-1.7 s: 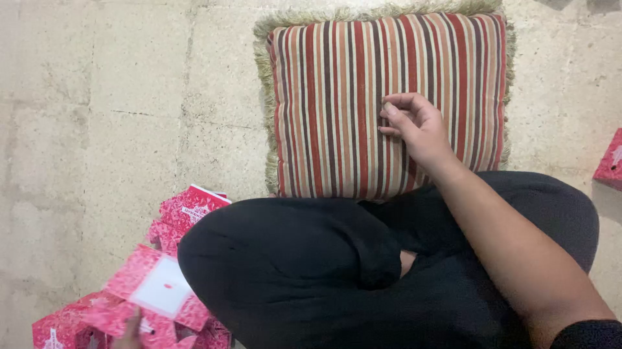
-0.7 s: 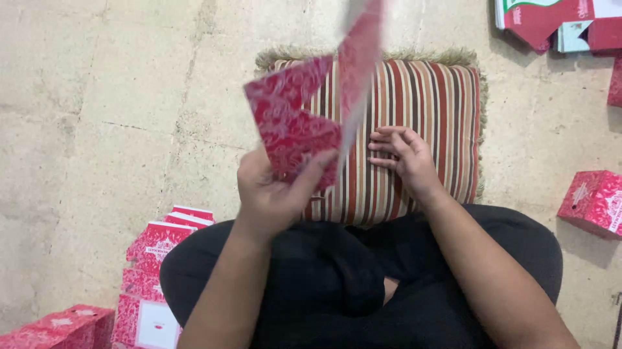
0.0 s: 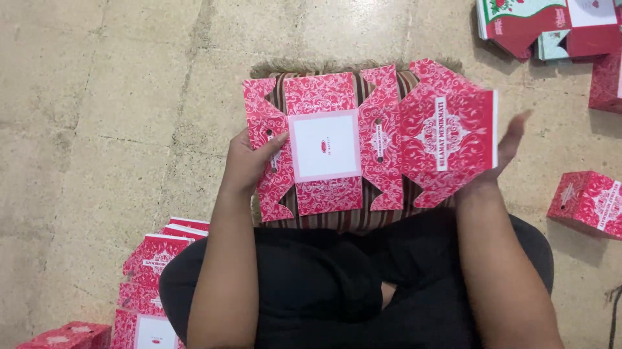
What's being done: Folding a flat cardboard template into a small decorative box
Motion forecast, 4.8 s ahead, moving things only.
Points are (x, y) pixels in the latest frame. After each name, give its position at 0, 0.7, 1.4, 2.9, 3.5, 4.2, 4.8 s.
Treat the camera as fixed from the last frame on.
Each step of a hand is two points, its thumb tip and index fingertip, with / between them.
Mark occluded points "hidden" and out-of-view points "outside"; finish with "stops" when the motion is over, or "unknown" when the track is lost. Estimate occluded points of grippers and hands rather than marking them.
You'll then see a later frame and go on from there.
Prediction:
pink patterned cardboard box template: (364, 142) (358, 155) (363, 160) (371, 131) (375, 141) (375, 141) (370, 140)
left hand: (288, 135)/(279, 133) (323, 141)/(264, 124) (295, 131)/(276, 126) (301, 141)/(284, 131) (315, 138)/(304, 119) (343, 172)/(313, 115) (281, 116)/(289, 112)
right hand: (516, 120)/(470, 89) (381, 143)/(433, 109) (432, 146)/(452, 128) (392, 148)/(405, 113) (373, 171)/(392, 123) (374, 170)/(390, 124) (383, 158)/(389, 126)

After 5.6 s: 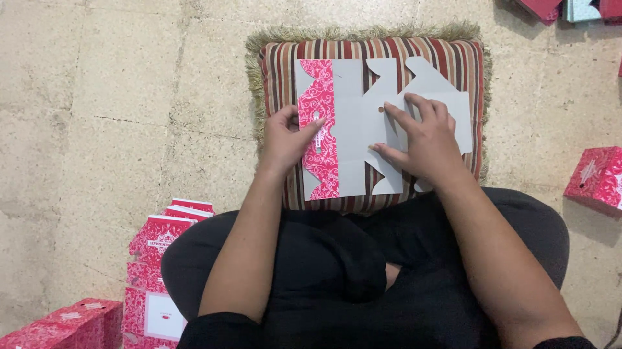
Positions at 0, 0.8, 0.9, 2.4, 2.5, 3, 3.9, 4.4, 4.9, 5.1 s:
pink patterned cardboard box template: (369, 128) (361, 130) (360, 129) (383, 140) (382, 140) (382, 139) (358, 148) (382, 129) (375, 125) (374, 125)
left hand: (325, 121)/(312, 115) (328, 134)/(323, 74) (325, 135)/(319, 76) (385, 158)/(374, 115) (384, 158)/(374, 115) (385, 157)/(373, 116) (321, 133)/(322, 119) (314, 111)/(282, 91) (296, 121)/(262, 92) (294, 120)/(262, 87)
right hand: (378, 145)/(385, 106) (384, 140)/(381, 108) (378, 140)/(377, 108) (398, 125)/(409, 125) (397, 126)/(410, 123) (396, 126)/(409, 121) (414, 134)/(360, 125) (369, 151)/(387, 104) (379, 146)/(399, 98) (377, 150)/(399, 99)

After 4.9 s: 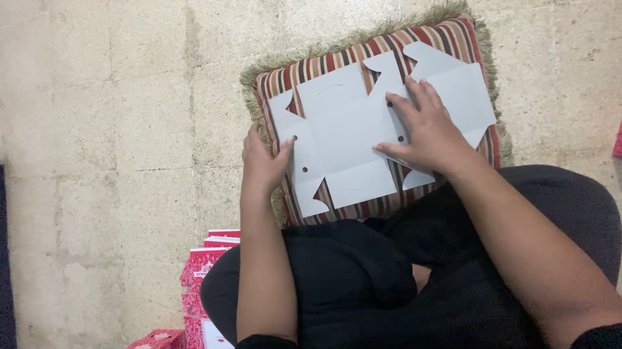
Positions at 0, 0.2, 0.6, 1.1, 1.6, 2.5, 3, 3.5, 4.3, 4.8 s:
pink patterned cardboard box template: (369, 129) (368, 129) (370, 125) (380, 117) (371, 116) (351, 125) (371, 117) (372, 118) (325, 131) (325, 136)
left hand: (292, 141)/(258, 122) (292, 141)/(257, 117) (333, 136)/(288, 107) (338, 132)/(291, 107) (341, 133)/(292, 108) (341, 134)/(293, 109) (341, 133)/(293, 108) (341, 134)/(293, 108) (261, 123)/(267, 122) (296, 129)/(284, 129)
right hand: (376, 149)/(387, 97) (375, 153)/(387, 98) (433, 85)/(478, 49) (495, 68)/(491, 64) (462, 78)/(426, 68) (358, 167)/(389, 88) (449, 100)/(445, 81) (461, 94)/(423, 80) (343, 198)/(344, 129) (340, 182)/(351, 113)

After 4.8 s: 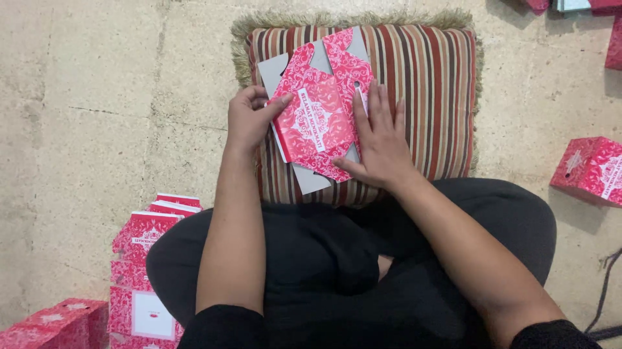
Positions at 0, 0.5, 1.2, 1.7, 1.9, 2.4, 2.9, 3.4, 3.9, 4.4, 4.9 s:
pink patterned cardboard box template: (321, 111) (322, 112) (323, 117) (327, 124) (328, 130) (372, 108) (367, 127) (364, 121) stops
left hand: (290, 97)/(276, 95) (271, 89)/(276, 99) (278, 73)/(269, 86) (286, 86)/(305, 85) (313, 105)/(330, 86) (354, 144)/(308, 77) (339, 135)/(303, 66) (297, 113)/(256, 80) (282, 92)/(265, 76) (301, 86)/(288, 72) (306, 91)/(301, 74)
right hand: (329, 162)/(354, 93) (325, 177)/(358, 92) (329, 206)/(337, 123) (318, 190)/(347, 118) (361, 151)/(366, 121) (504, 86)/(497, 84) (356, 139)/(377, 85) (346, 138)/(370, 83) (348, 141)/(370, 82) (345, 147)/(373, 77) (343, 146)/(390, 66)

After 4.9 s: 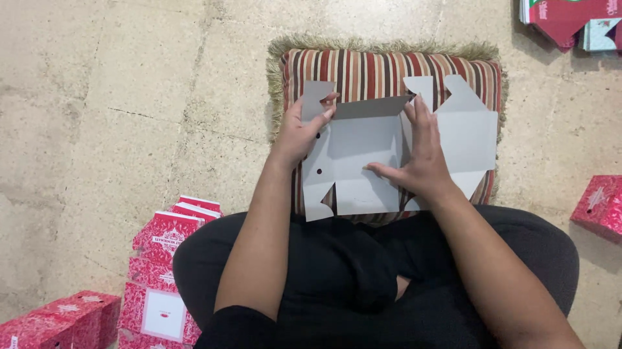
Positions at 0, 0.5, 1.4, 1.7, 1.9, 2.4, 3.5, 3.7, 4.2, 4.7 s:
pink patterned cardboard box template: (391, 145) (395, 149) (402, 162) (402, 164) (402, 165) (402, 165) (394, 116) (400, 110) (407, 113) (410, 117)
left hand: (336, 113)/(332, 96) (349, 119)/(348, 97) (365, 127)/(369, 121) (366, 128)/(370, 122) (366, 128)/(370, 123) (366, 128)/(373, 127) (327, 123)/(303, 90) (343, 221)/(336, 127) (336, 162)/(349, 150) (364, 172)/(351, 111)
right hand: (366, 166)/(419, 95) (369, 165)/(416, 96) (379, 130)/(409, 102) (380, 129)/(403, 118) (385, 126)/(405, 116) (385, 128)/(401, 119) (388, 174)/(382, 152) (393, 154)/(398, 142) (394, 146)/(397, 141) (391, 136)/(412, 115)

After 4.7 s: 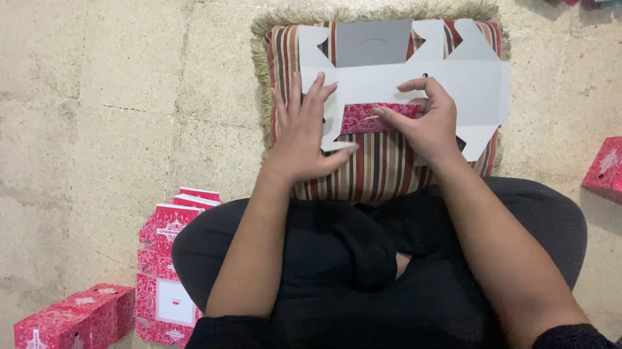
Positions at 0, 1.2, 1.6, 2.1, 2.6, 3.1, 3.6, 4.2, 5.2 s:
pink patterned cardboard box template: (398, 90) (399, 97) (399, 100) (399, 100) (403, 100) (407, 95) (406, 94) (405, 89) (348, 89)
left hand: (355, 152)/(336, 89) (354, 131)/(346, 130) (356, 138)/(342, 138) (361, 138)/(353, 133) (367, 141)/(349, 141) (351, 142)/(349, 140) (349, 144)/(346, 140) (356, 147)/(349, 144) (354, 139)/(351, 109)
right hand: (381, 112)/(402, 89) (374, 131)/(375, 109) (372, 134)/(371, 118) (371, 126)/(366, 120) (374, 150)/(366, 139) (375, 142)/(373, 134) (372, 140)/(368, 137) (374, 140)/(372, 132) (382, 160)/(375, 131)

